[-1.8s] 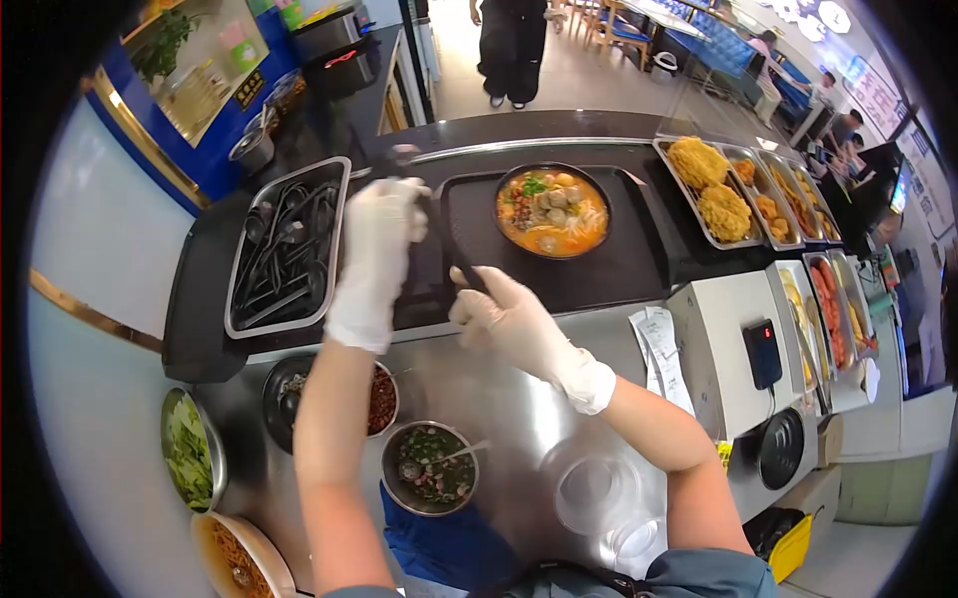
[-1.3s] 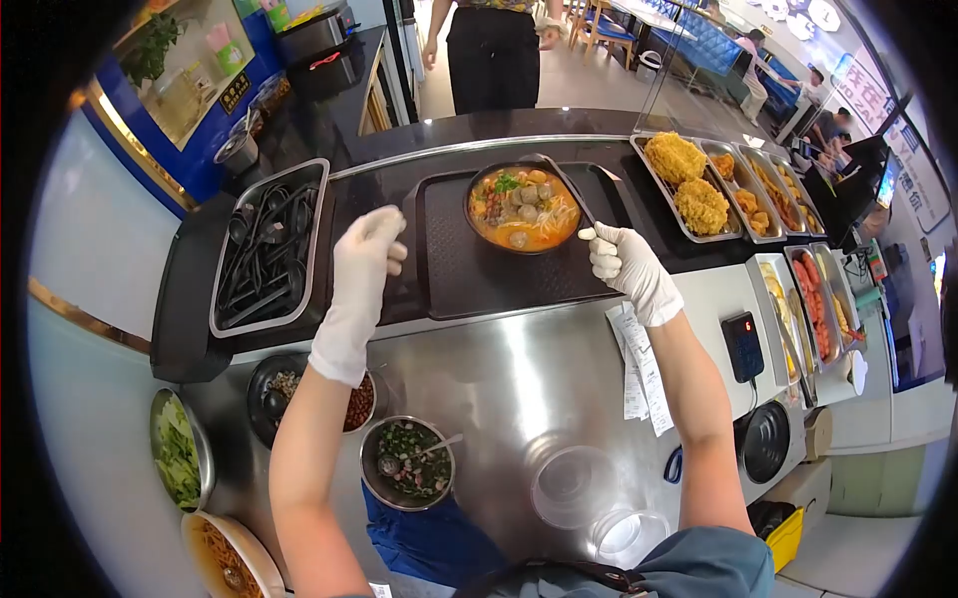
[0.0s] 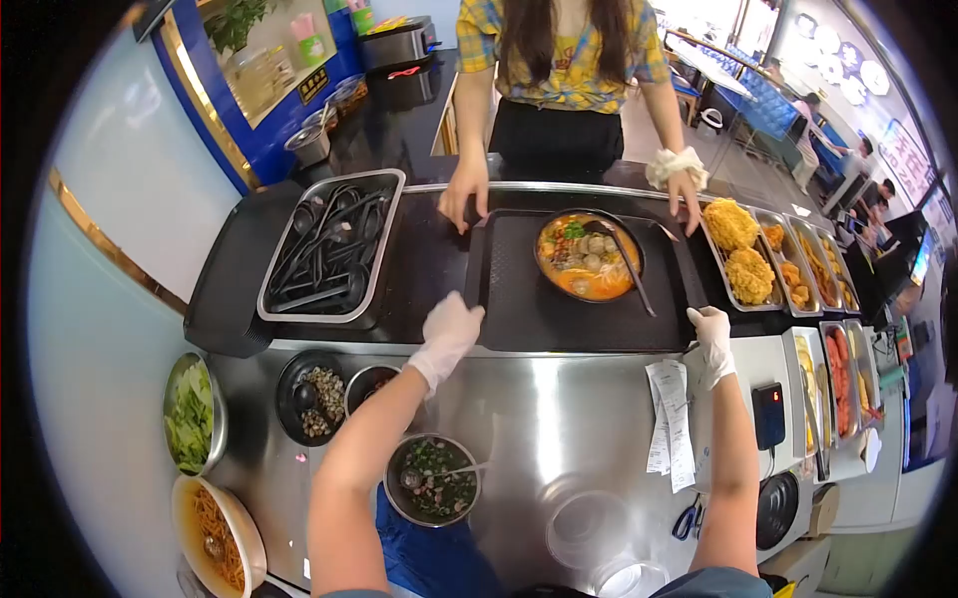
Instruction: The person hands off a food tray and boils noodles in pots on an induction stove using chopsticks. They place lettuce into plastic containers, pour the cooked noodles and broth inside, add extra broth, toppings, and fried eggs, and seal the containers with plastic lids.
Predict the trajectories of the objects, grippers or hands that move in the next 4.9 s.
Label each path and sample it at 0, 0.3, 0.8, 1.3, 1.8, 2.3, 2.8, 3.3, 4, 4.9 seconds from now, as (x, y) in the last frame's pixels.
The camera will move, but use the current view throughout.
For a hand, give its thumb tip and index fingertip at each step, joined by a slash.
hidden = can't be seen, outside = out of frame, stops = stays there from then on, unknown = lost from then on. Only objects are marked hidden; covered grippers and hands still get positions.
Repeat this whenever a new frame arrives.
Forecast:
blue cloth: (434, 553) (434, 553) (434, 553) (434, 553) (434, 553) (434, 553) (434, 553) (434, 553) (432, 558) (409, 586)
left hand: (474, 309)/(458, 307) (433, 157)/(426, 160) (443, 156)/(452, 151) (451, 159)/(457, 154) (338, 189)/(375, 146) outside outside outside (401, 566)/(375, 547) outside
right hand: (687, 311)/(692, 316) (688, 312)/(691, 325) (684, 319)/(684, 314) (686, 311)/(686, 308) (688, 334)/(705, 325) (589, 560)/(580, 540) outside outside/(349, 592) outside/(476, 592) outside

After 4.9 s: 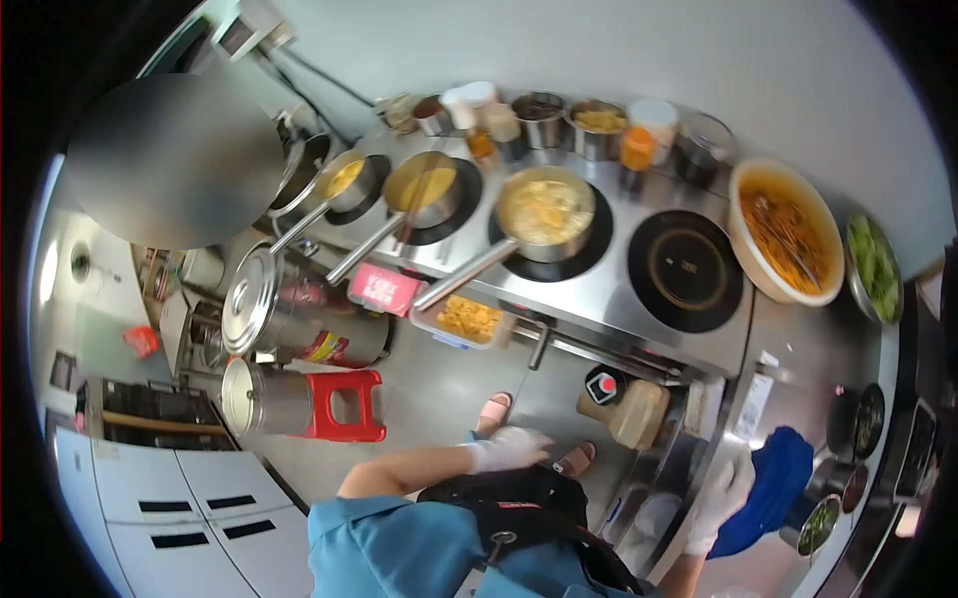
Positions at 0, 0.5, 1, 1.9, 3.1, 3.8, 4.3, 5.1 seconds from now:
pair of long brown chopsticks: (415, 206) (415, 206) (397, 184) (327, 144) (548, 217) (531, 249) (555, 336) (574, 337)
left hand: (544, 457)/(549, 445) (296, 315)/(302, 315) (283, 241)/(277, 235) (298, 224)/(310, 228) (357, 228)/(364, 222) (418, 228)/(429, 231) (547, 294)/(547, 302) (552, 313)/(552, 303)
right hand: (732, 463)/(745, 450) (408, 204)/(394, 184) (392, 185)/(393, 177) (311, 148)/(315, 150) (527, 202)/(525, 198) (515, 229)/(516, 218) (545, 338)/(548, 317) (574, 334)/(574, 325)

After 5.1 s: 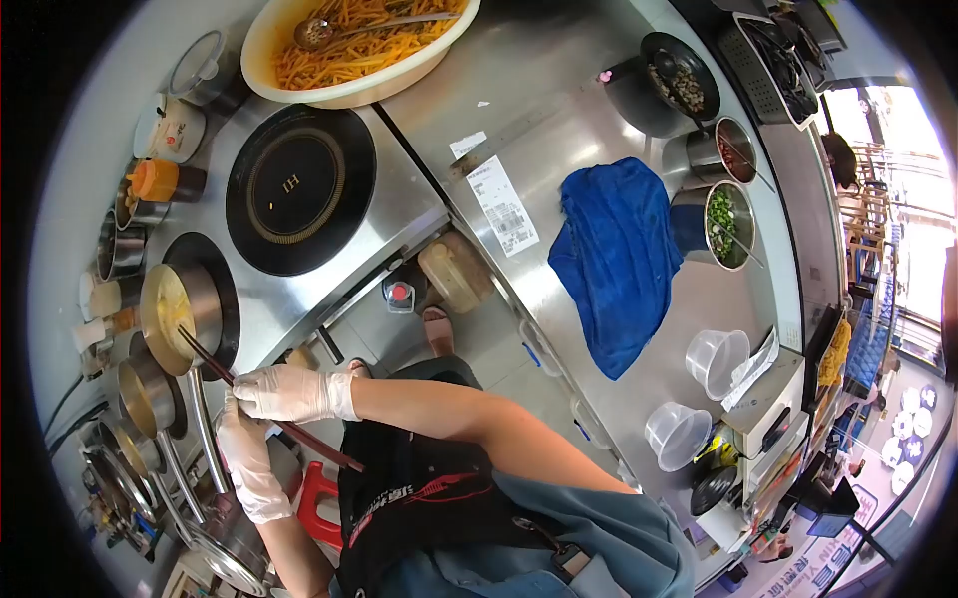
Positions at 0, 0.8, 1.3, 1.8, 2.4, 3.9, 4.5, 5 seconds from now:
pair of long brown chopsticks: (269, 404) (184, 440) (168, 549) (138, 521) (134, 499) (127, 479) (142, 491) (139, 488)
dark sauce squeeze bottle with beige cap: (108, 298) (108, 298) (108, 298) (86, 324) (172, 291) (117, 300) stops
sauce squeeze bottle with orange cap: (165, 181) (165, 181) (165, 181) (165, 181) (165, 181) (131, 219) (146, 258) (144, 244)
left hand: (247, 398)/(241, 386) (175, 435)/(184, 429) (170, 552)/(174, 547) (143, 525)/(148, 521) (139, 503)/(144, 500) (130, 485)/(137, 480) (147, 497)/(155, 493) (143, 494)/(149, 489)
right hand: (258, 417)/(254, 406) (235, 440)/(201, 437) (108, 332)/(101, 287) (84, 346)/(78, 311) (157, 305)/(145, 296) (130, 237)/(128, 194) (144, 265)/(140, 258) (149, 265)/(139, 223)

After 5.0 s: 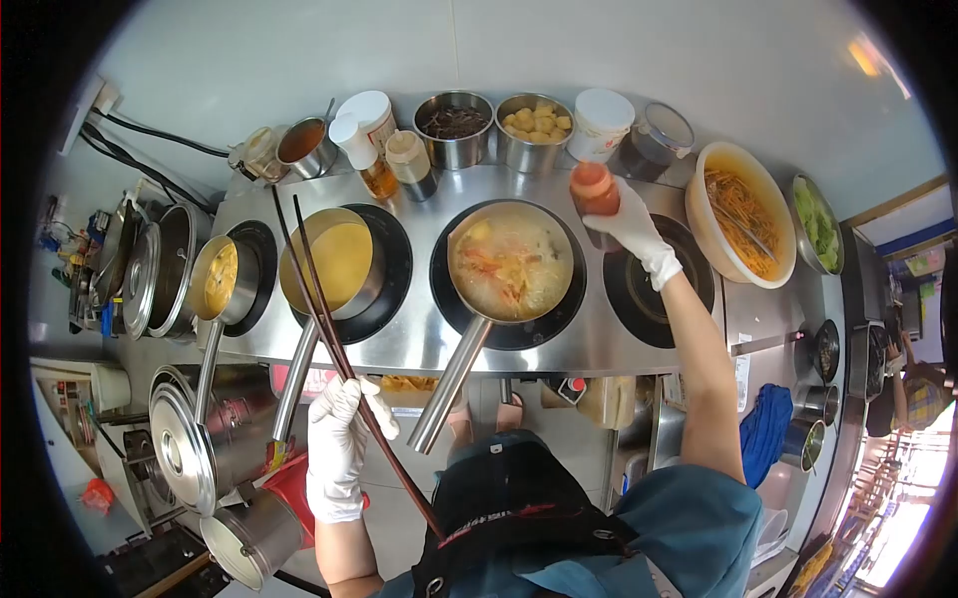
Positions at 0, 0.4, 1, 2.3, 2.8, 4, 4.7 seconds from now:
pair of long brown chopsticks: (344, 371) (446, 329) (571, 384) (602, 333) (589, 352) (565, 370) (647, 354)
sauce squeeze bottle with orange cap: (597, 203) (594, 172) stops
handful of yellow tofu skin pieces: hidden hidden hidden hidden (352, 422) (507, 262) (507, 262)
left hand: (350, 384)/(372, 389) (458, 336)/(476, 332) (435, 434)/(438, 441) (392, 362)/(393, 358) (354, 421)/(357, 407) (369, 417)/(375, 417) (384, 446)/(391, 446)
right hand: (588, 221)/(599, 182) (607, 260)/(635, 216) (594, 403)/(594, 382) (628, 357)/(629, 334) (585, 354)/(582, 335) (561, 366)/(553, 350) (637, 352)/(630, 336)

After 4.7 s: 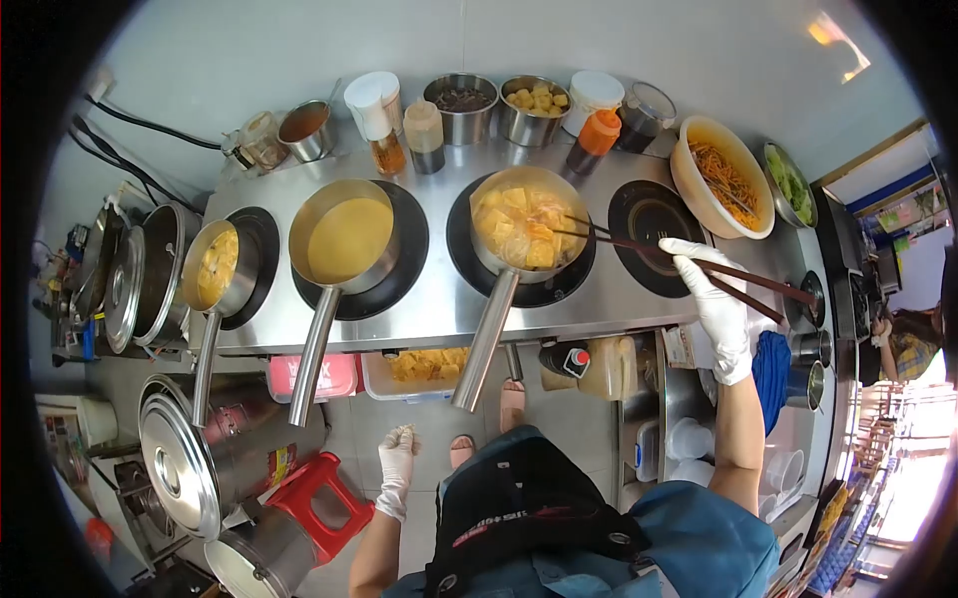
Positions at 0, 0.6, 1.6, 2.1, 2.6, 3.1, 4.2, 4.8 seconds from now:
pair of long brown chopsticks: (689, 260) (641, 257) (749, 302) (861, 254) (861, 256) (892, 369) (831, 488) (866, 414)
clear round plastic container: (783, 469) (783, 469) (783, 469) (783, 469) (783, 469) (783, 469) (787, 442) (784, 396)
pale green lettuce leaf: hidden hidden hidden (839, 222) (839, 215) (881, 299) (796, 439) (787, 392)
left hand: (408, 428)/(414, 428) (450, 423)/(456, 424) (519, 400)/(519, 405) (612, 372)/(606, 375) (653, 375)/(647, 378) (747, 371)/(745, 370) (790, 423)/(793, 418) (779, 374)/(776, 362)
right hand: (680, 260)/(672, 247) (630, 263)/(621, 255) (778, 321)/(765, 305) (862, 250)/(862, 247) (866, 255)/(864, 251) (898, 377)/(896, 368) (833, 488)/(833, 485) (884, 441)/(877, 431)

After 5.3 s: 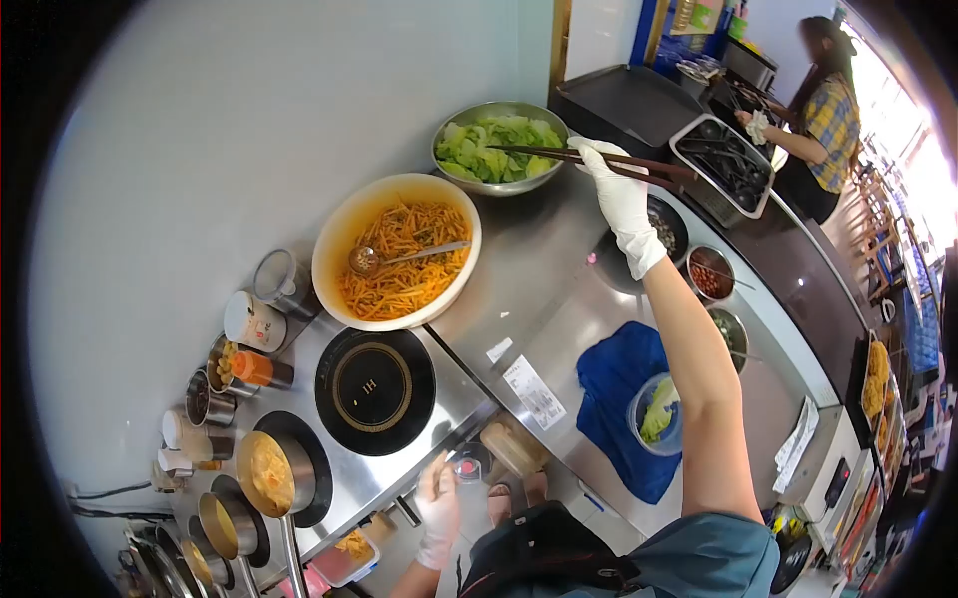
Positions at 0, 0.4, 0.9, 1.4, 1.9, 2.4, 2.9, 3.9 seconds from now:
pair of long brown chopsticks: (591, 158) (540, 149) (677, 177) (736, 484) (773, 353) (567, 160) (584, 129) outside
clear round plastic container: hidden hidden hidden hidden (728, 543) hidden hidden (745, 558)
small green lettuce leaf: hidden (456, 158) (518, 155) (647, 423) stops
ruffled green lettuce leaf: hidden hidden hidden hidden hidden (476, 162) (474, 137) (754, 575)
left hand: (448, 470)/(446, 453) (441, 472)/(442, 460) (476, 430)/(480, 420) (638, 430)/(616, 408) (711, 525)/(699, 492) (715, 520)/(711, 488) (701, 506)/(702, 478) (713, 542)/(713, 513)
right hand: (583, 150)/(577, 144) (528, 136)/(523, 136) (704, 164)/(688, 159) (750, 490)/(744, 486) (811, 365)/(800, 345) (548, 153)/(544, 147) (578, 114)/(569, 115) outside

